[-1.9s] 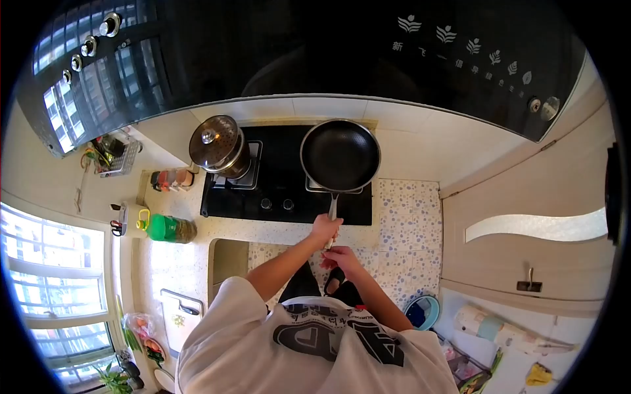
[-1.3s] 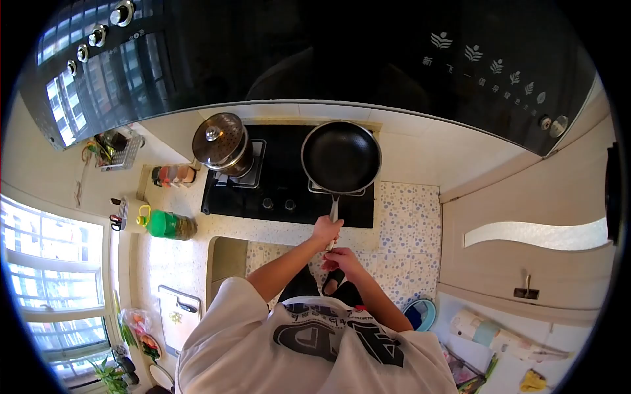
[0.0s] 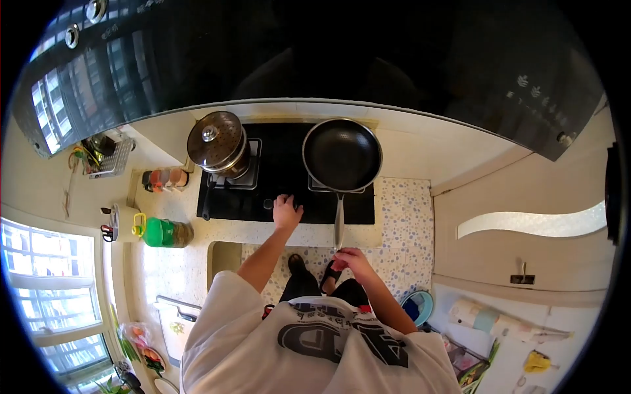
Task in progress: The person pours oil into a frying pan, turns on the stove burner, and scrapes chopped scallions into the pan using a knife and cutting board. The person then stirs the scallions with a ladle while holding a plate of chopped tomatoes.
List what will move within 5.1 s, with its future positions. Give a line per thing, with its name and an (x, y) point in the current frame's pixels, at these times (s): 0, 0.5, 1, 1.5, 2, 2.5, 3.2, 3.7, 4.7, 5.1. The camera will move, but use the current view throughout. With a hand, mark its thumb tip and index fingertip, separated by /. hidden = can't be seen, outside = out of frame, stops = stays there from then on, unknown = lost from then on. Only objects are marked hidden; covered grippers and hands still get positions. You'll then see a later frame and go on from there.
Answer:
black frying pan with steel handle: (342, 156) (345, 156) (348, 167) (330, 150) (352, 145) (362, 171) (320, 155) (338, 141) (338, 177) (317, 160)
left hand: (299, 204)/(293, 197) (351, 218)/(349, 223) (346, 233)/(340, 234) (333, 220)/(328, 220) (353, 216)/(347, 213) (350, 241)/(343, 241) (324, 227)/(317, 227) (344, 215)/(339, 213) (327, 251)/(322, 252) (316, 234)/(312, 233)
right hand: (337, 253)/(334, 258) (338, 253)/(334, 258) (325, 265)/(323, 269) (318, 251)/(316, 257) (333, 245)/(331, 249) (328, 271)/(325, 277) (308, 259)/(304, 265) (328, 243)/(327, 248) (307, 280)/(303, 284) (304, 263)/(302, 269)

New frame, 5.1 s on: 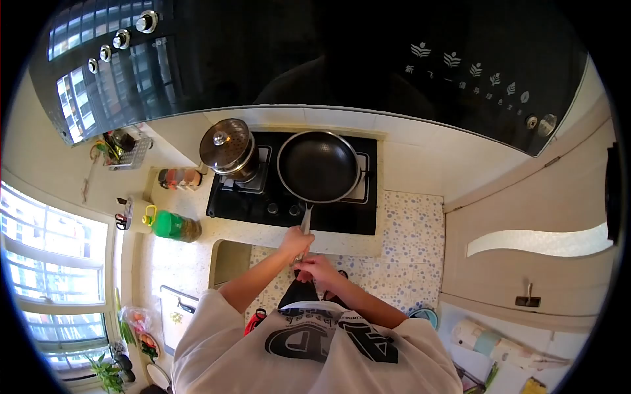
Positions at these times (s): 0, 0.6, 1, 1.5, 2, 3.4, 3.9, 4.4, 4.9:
black frying pan with steel handle: (318, 167) (339, 152) (363, 163) (343, 183) (317, 163) (335, 178) (326, 154) (362, 164) (340, 189)
left hand: (312, 238)/(309, 236) (344, 219)/(340, 217) (351, 232)/(347, 229) (326, 252)/(321, 253) (317, 235)/(311, 235) (326, 248)/(322, 251) (333, 221)/(328, 220) (354, 234)/(351, 233) (326, 263)/(323, 264)
right hand: (296, 264)/(294, 269) (329, 246)/(328, 253) (329, 258)/(329, 263) (301, 278)/(297, 283) (303, 263)/(299, 266) (310, 274)/(305, 277) (321, 246)/(317, 252) (337, 257)/(333, 262) (309, 290)/(308, 297)

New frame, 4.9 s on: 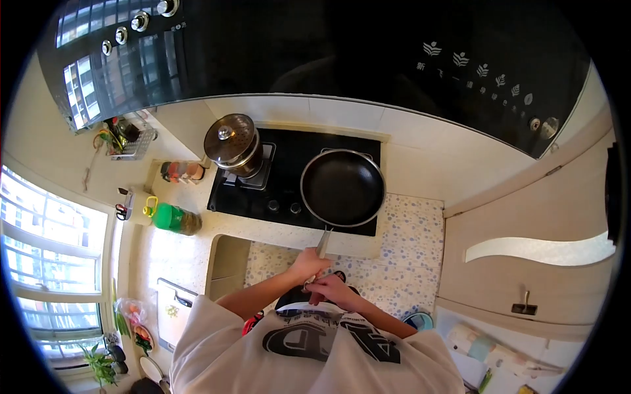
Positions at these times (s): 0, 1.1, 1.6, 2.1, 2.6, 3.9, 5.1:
black frying pan with steel handle: (342, 188) (348, 165) stops
green plastic oil bottle: (175, 219) (175, 219) (175, 219) (175, 219) (175, 219) (175, 219) (179, 233)
yellow bottle cap: (147, 210) (147, 210) (147, 210) (147, 210) (147, 210) (147, 210) (148, 225)
left hand: (326, 261)/(323, 262) (346, 233)/(342, 233) (347, 227)/(345, 230) (277, 239)/(282, 239) (234, 242)/(240, 240) (178, 244)/(165, 240) (174, 245)/(162, 232)
right hand: (308, 287)/(306, 294) (332, 257)/(328, 263) (331, 256)/(328, 263) (304, 243)/(308, 243) (284, 209)/(297, 205) (194, 210)/(193, 199) (147, 226)/(141, 223)

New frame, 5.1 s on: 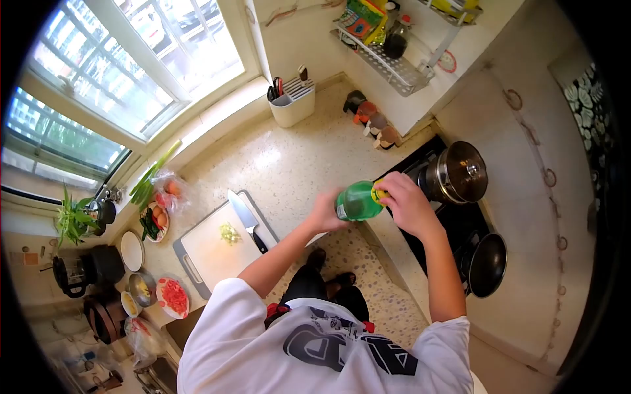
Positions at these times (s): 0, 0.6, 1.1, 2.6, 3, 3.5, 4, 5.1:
green plastic oil bottle: (357, 202) (405, 259) (432, 290) (464, 289) (458, 281) (453, 276) (452, 274) (447, 273)
yellow bottle cap: (380, 194) (460, 274) (484, 322) (484, 322) hidden hidden hidden hidden
left hand: (352, 218)/(349, 190) (406, 281)/(418, 251) (437, 315)/(455, 289) (473, 315)/(484, 293) (470, 307)/(479, 285) (466, 298)/(472, 277) (469, 297)/(469, 280) (467, 296)/(466, 283)
right hand: (384, 199)/(381, 189) (456, 286)/(466, 271) (484, 328)/(489, 325) (484, 320)/(500, 306) (477, 307)/(488, 296) (476, 303)/(483, 294) (477, 300)/(479, 291) (473, 296)/(470, 288)

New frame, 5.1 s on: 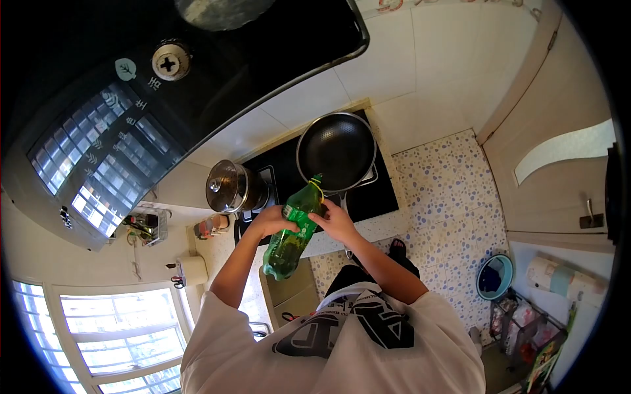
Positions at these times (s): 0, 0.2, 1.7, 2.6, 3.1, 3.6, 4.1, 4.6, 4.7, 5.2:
green plastic oil bottle: (294, 228) (294, 227) (297, 221) (289, 204) (297, 219) (296, 230) (297, 227) (299, 222) stops
yellow bottle cap: hidden hidden hidden hidden (348, 190) (334, 200) hidden hidden hidden hidden
left hand: (295, 231)/(294, 219) (296, 230)/(295, 219) (298, 226)/(294, 212) (291, 221)/(278, 195) (301, 237)/(284, 209) (302, 245)/(286, 221) (300, 238)/(290, 218) (300, 229)/(294, 216) stops
right hand: (308, 216)/(318, 203) (308, 216)/(319, 202) (312, 209)/(321, 191) (298, 205)/(306, 171) (349, 186)/(350, 171) (312, 211)/(317, 192) (309, 218)/(317, 196) (311, 208)/(317, 194) stops

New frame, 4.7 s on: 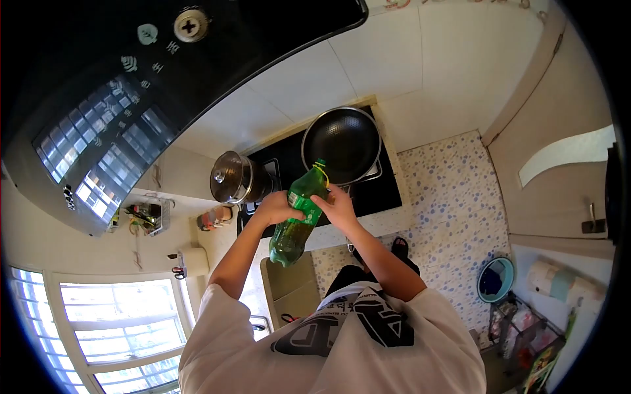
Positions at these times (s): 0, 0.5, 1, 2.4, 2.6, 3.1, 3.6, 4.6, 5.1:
green plastic oil bottle: (300, 212) (299, 210) (299, 210) (301, 208) (300, 196) (279, 183) (287, 206) (235, 285) (201, 303)
yellow bottle cap: hidden hidden hidden hidden hidden (389, 175) (280, 179) (205, 279) (174, 302)
left hand: (301, 219)/(295, 206) (301, 216)/(295, 204) (301, 215)/(295, 204) (303, 214)/(296, 201) (301, 207)/(292, 186) (286, 200)/(268, 176) (293, 228)/(273, 199) (244, 300)/(226, 282) (209, 316)/(198, 306)
right hand: (313, 197)/(319, 185) (312, 194)/(319, 183) (312, 193)/(319, 184) (312, 192)/(319, 180) (309, 186)/(318, 169) (392, 166)/(390, 162) (287, 187)/(271, 170) (209, 279)/(204, 271) (177, 306)/(171, 298)

